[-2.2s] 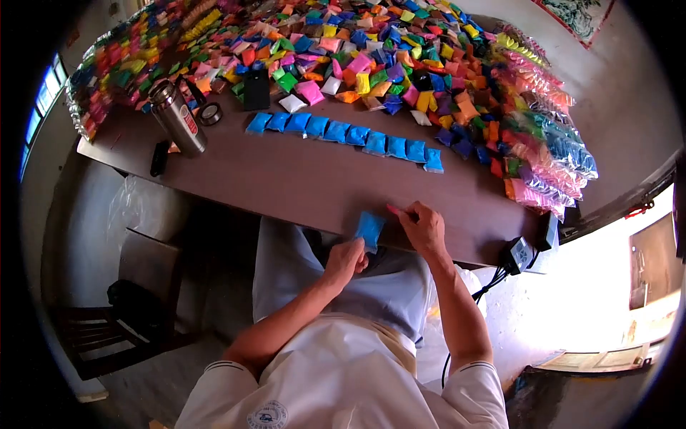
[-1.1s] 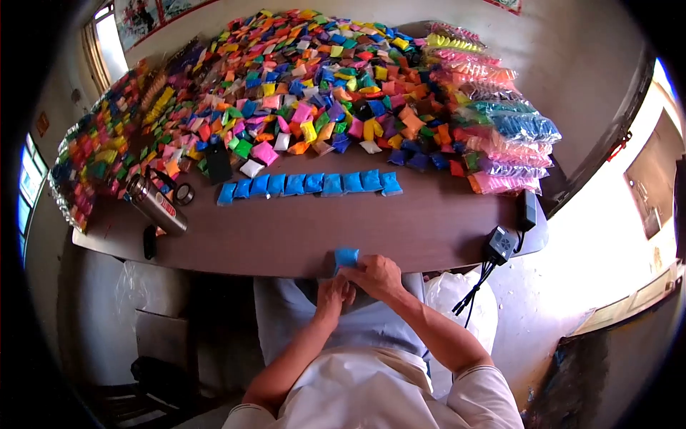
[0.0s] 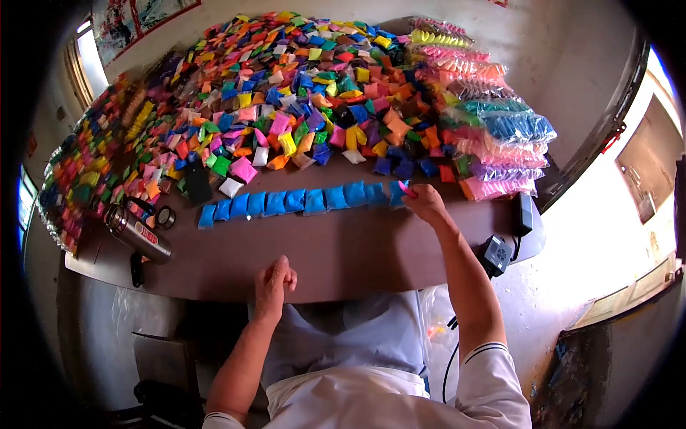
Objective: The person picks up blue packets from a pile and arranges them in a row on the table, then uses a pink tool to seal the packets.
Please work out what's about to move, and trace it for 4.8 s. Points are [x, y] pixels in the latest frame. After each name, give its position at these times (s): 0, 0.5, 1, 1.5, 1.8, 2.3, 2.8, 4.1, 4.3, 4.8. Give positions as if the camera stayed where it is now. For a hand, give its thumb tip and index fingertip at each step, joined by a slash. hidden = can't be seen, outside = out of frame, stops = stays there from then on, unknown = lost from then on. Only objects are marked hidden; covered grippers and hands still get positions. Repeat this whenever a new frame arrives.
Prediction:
pink sealing tool: [405, 189] [397, 186] [391, 197] [422, 192] [413, 164] [382, 112] hidden hidden hidden [409, 138]
left hand: [283, 258]/[286, 282] [288, 253]/[284, 270] [299, 256]/[290, 269] [301, 258]/[290, 271] [302, 258]/[292, 270] stops
right hand: [404, 198]/[410, 197] [395, 193]/[401, 186] [395, 199]/[400, 197] [415, 185]/[416, 185] [411, 159]/[413, 152] [380, 110]/[380, 105] [333, 141]/[334, 126] [410, 135]/[416, 132] [411, 134]/[416, 131] [397, 140]/[391, 146]

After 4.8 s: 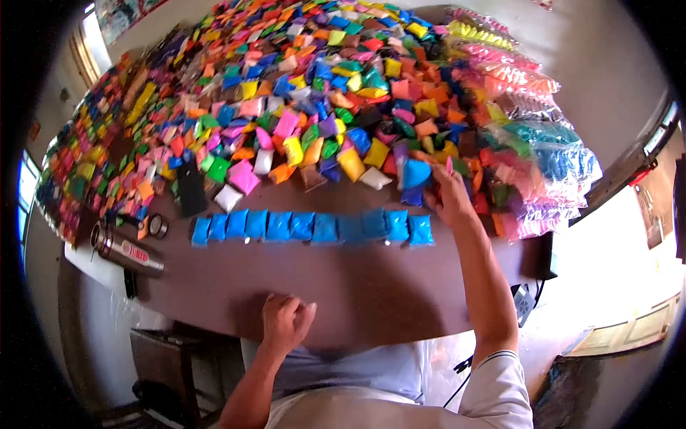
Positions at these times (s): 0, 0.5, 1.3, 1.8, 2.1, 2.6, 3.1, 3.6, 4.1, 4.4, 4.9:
blue packet: [415, 174] [306, 304] [317, 355] [321, 355] [323, 356] [325, 360] [324, 358] [331, 355] [323, 342] stops
pink sealing tool: [449, 165] [333, 291] [339, 342] [341, 343] [350, 336] [342, 344] [347, 349] [361, 353] [373, 333] [342, 340] [345, 313]
left hand: [311, 306]/[299, 316] [304, 319]/[299, 322] [322, 375]/[322, 369] [321, 367]/[332, 379] [317, 367]/[327, 385] [299, 357]/[327, 371] [321, 369]/[333, 378] [322, 365]/[332, 377] [315, 349]/[328, 362] [315, 345]/[331, 359] [319, 344]/[330, 363]
right hand: [433, 166]/[425, 173] [311, 301]/[313, 304] [312, 354]/[315, 354] [318, 358]/[319, 352] [340, 351]/[324, 343] [320, 365]/[318, 356] [325, 360]/[328, 365] [336, 355]/[338, 366] [373, 331]/[370, 337] [349, 343]/[351, 339] [352, 317]/[357, 314]

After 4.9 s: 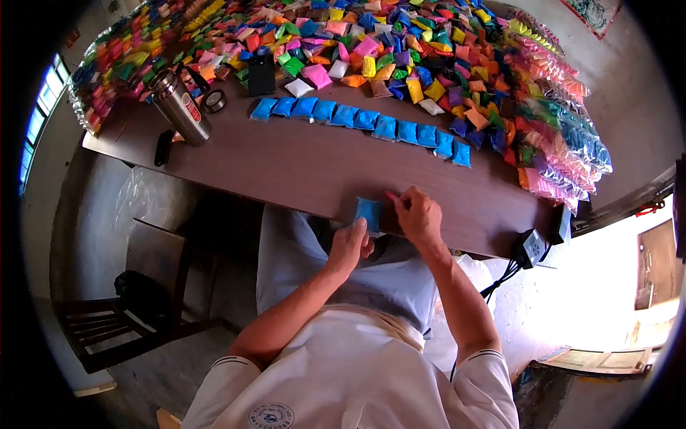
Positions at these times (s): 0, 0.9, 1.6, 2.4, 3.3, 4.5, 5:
pink sealing tool: [391, 197] [384, 205] [375, 197] [367, 197] [384, 197] [391, 195] [379, 219]
right hand: [398, 201]/[402, 201] [388, 206]/[395, 208] [384, 198]/[392, 197] [375, 193]/[382, 193] [390, 200]/[397, 199] [388, 208]/[390, 207] [385, 217]/[394, 219]

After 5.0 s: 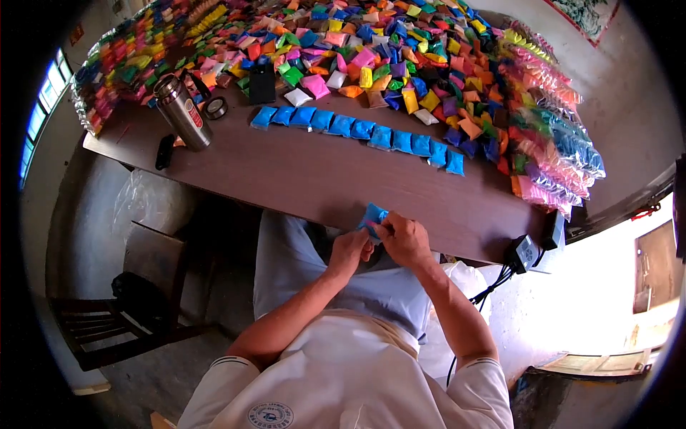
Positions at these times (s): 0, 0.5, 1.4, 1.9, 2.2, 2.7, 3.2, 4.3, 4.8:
blue packet: [373, 219] [373, 221] [373, 220] [371, 220] [370, 219] [374, 216] [371, 218] [481, 180] [471, 170]
pink sealing tool: [374, 225] [409, 199] [388, 192] [371, 204] [382, 211] [387, 202] [379, 208] [489, 177] [479, 164]
left hand: [366, 229]/[366, 249] [365, 230]/[366, 251] [365, 228]/[362, 251] [367, 222]/[363, 247] [363, 227]/[359, 250] [367, 226]/[365, 249] [365, 224]/[365, 247] [365, 226]/[353, 249] [326, 156]/[316, 180]
right hand: [380, 223]/[388, 225] [415, 202]/[421, 206] [390, 194]/[402, 198] [378, 201]/[387, 202] [386, 211]/[397, 214] [392, 204]/[403, 207] [379, 208]/[390, 209] [485, 186]/[489, 190] [479, 174]/[484, 178]

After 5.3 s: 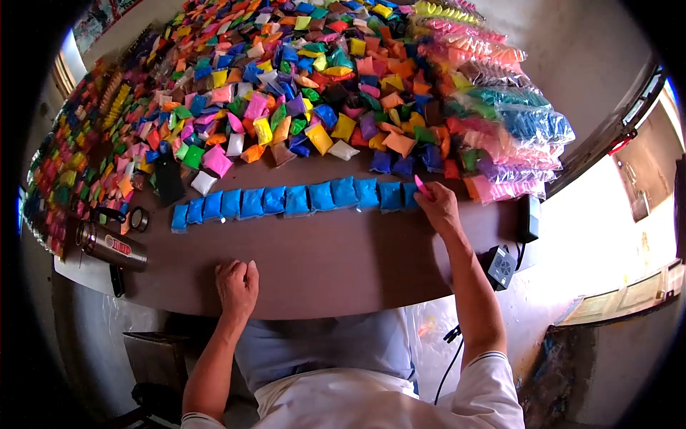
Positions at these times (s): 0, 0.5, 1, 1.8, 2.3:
pink sealing tool: [422, 187] [438, 191] [451, 195] stops
left hand: [251, 263]/[247, 279] [261, 268]/[254, 277] [307, 259]/[297, 269] [320, 270]/[310, 272] [319, 274]/[314, 272]
right hand: [418, 195]/[424, 191] [435, 191]/[445, 181] [394, 199]/[403, 188] [311, 193]/[314, 183] [282, 193]/[282, 184]

